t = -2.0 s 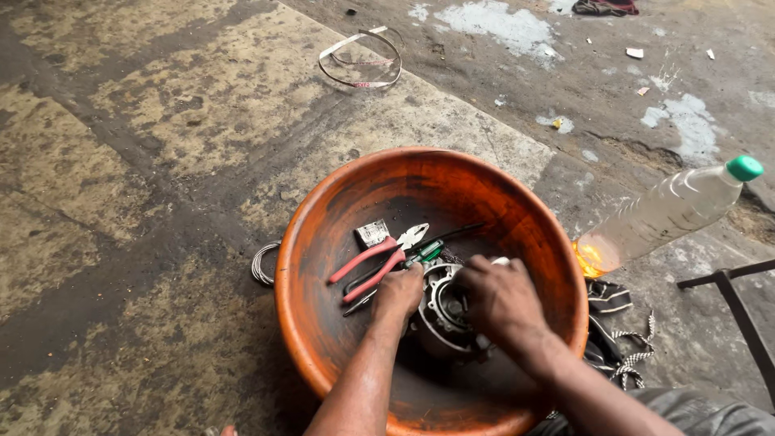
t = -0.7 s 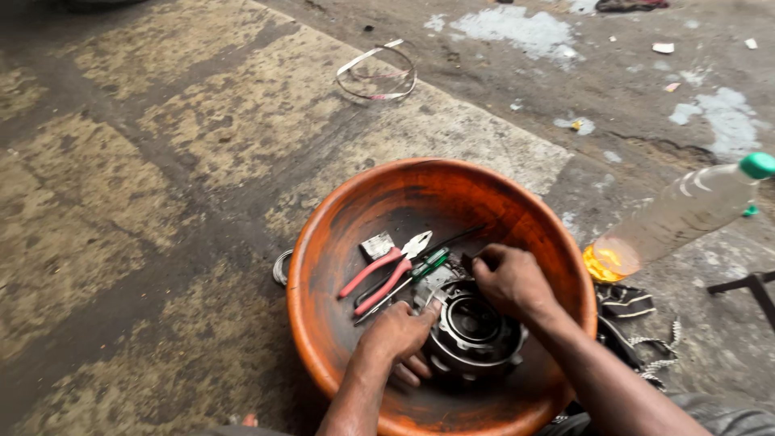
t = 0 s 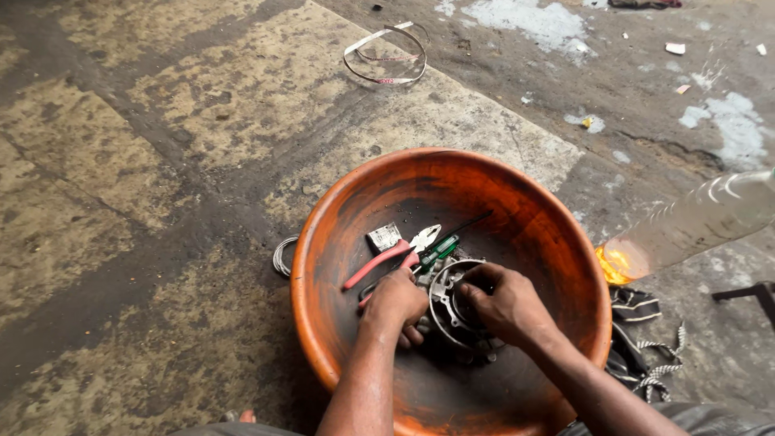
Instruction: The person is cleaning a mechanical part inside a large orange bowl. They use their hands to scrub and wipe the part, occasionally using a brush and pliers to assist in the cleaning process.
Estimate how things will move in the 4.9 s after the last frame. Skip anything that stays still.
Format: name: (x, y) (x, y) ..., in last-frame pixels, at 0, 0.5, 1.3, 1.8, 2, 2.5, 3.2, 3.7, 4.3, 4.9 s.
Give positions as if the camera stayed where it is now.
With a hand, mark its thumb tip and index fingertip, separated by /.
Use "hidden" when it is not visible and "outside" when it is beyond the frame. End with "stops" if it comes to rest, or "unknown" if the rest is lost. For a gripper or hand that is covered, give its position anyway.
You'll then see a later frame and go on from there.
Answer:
left hand: (417, 298)/(414, 279) (432, 282)/(420, 286) (427, 291)/(423, 258) (423, 287)/(422, 282) (422, 294)/(423, 279) (414, 292)/(420, 256) (422, 291)/(423, 284) (434, 286)/(427, 280) (424, 284)/(424, 277) (428, 282)/(425, 266)
right hand: (462, 284)/(465, 275) (449, 276)/(468, 269) (446, 288)/(454, 281) (438, 277)/(444, 274) (442, 281)/(447, 276) (443, 295)/(445, 286) (439, 291)/(452, 277) (439, 280)/(455, 274) (425, 275)/(446, 271) (434, 281)/(452, 279)

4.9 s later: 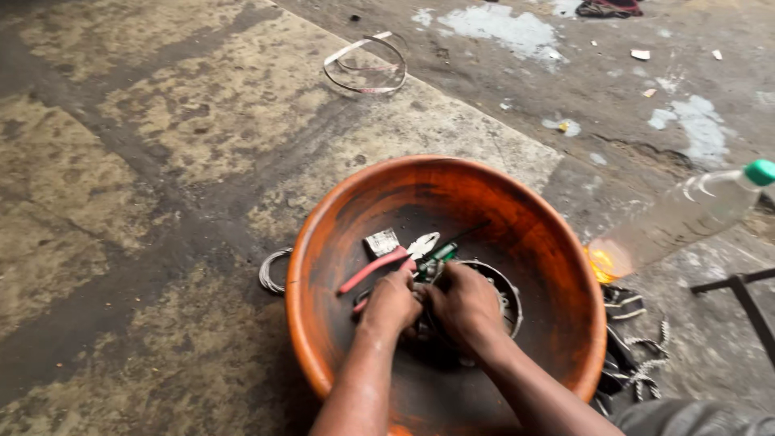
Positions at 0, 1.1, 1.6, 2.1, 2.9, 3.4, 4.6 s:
small dark scrubbing piece: hidden hidden hidden hidden hidden (458, 298) (460, 255)
left hand: (418, 292)/(414, 276) (419, 295)/(416, 276) (418, 298)/(417, 265) (418, 293)/(416, 262) (419, 296)/(417, 286) (425, 300)/(419, 295) (425, 296)/(419, 294)
right hand: (425, 291)/(442, 288) (435, 305)/(445, 293) (425, 281)/(442, 274) (434, 297)/(444, 286) (423, 293)/(441, 288) (444, 303)/(449, 290) (449, 261)/(458, 245)

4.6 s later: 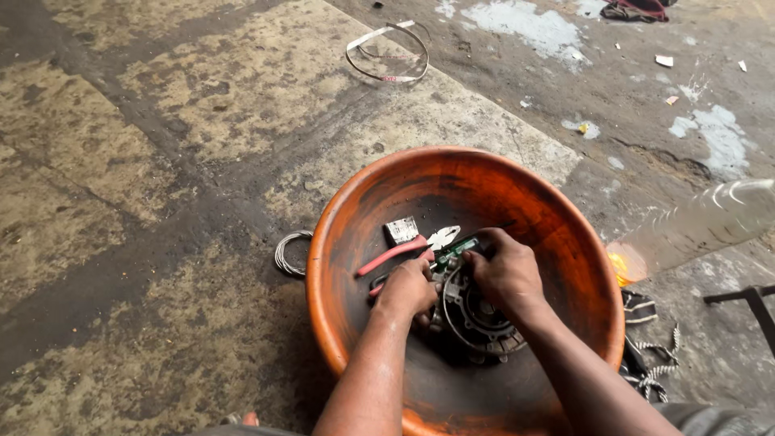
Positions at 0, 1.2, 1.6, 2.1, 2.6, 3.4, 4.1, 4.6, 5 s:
round metal housing: (483, 310) (486, 308) (485, 310) (482, 307) (483, 290) stops
small dark scrubbing piece: (480, 248) (467, 283) (474, 283) (504, 270) (484, 294) hidden hidden hidden hidden
left hand: (440, 288)/(434, 285) (441, 286)/(432, 287) (437, 291)/(434, 288) (447, 337)/(409, 281) (456, 336)/(437, 247) (453, 337)/(438, 249) (458, 336)/(444, 248) (449, 333)/(439, 250) (454, 338)/(449, 252)
right hand: (468, 253)/(477, 239) (454, 291)/(463, 273) (458, 284)/(476, 281) (510, 279)/(508, 262) (469, 303)/(477, 290) (461, 295)/(480, 292) (457, 301)/(476, 296) (454, 296)/(473, 293) (455, 302)/(471, 299)

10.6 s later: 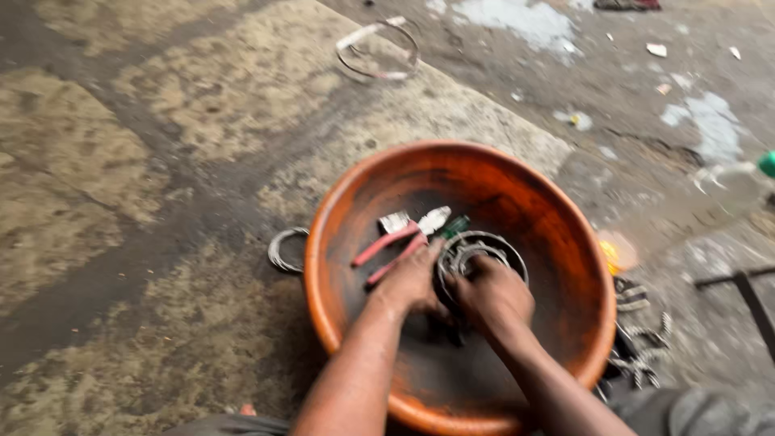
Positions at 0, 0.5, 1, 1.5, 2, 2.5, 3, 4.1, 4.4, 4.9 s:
left hand: (449, 314)/(447, 240) (443, 322)/(443, 247) (444, 317)/(443, 243) (451, 317)/(443, 244) (453, 321)/(441, 244) (452, 322)/(443, 249) (451, 321)/(442, 252) (455, 322)/(443, 255) (454, 324)/(443, 256) (452, 326)/(441, 261)
right hand: (448, 282)/(466, 276) (448, 282)/(468, 277) (445, 277)/(466, 268) (454, 272)/(473, 272) (445, 256)/(456, 248) (450, 249)/(453, 238) (462, 236)/(464, 225) (457, 248)/(453, 237) (449, 249)/(449, 235) (468, 234)/(467, 224)

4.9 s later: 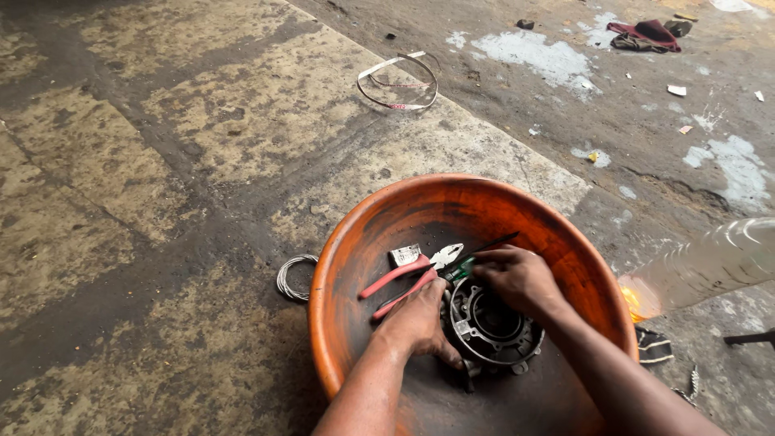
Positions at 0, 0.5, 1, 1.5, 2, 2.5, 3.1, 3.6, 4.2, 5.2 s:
small dark scrubbing piece: (480, 265) (485, 263) (508, 247) (481, 274) (494, 248) (481, 262) (479, 261) (480, 259) (481, 255) hidden
left hand: (456, 367)/(447, 295) (460, 366)/(445, 282) (459, 361)/(452, 289) (458, 363)/(448, 286) (461, 362)/(450, 289) (465, 359)/(455, 290) (459, 358)/(451, 290) (459, 360)/(463, 291) (460, 358)/(450, 288) (455, 358)/(449, 292)
right hand: (476, 268)/(476, 258) (481, 265)/(481, 257) (501, 256)/(503, 238) (477, 281)/(475, 261) (482, 256)/(486, 238) (469, 272)/(465, 258) (473, 263)/(471, 251) (457, 288)/(449, 270) (468, 265)/(474, 256) (476, 275)/(473, 251)

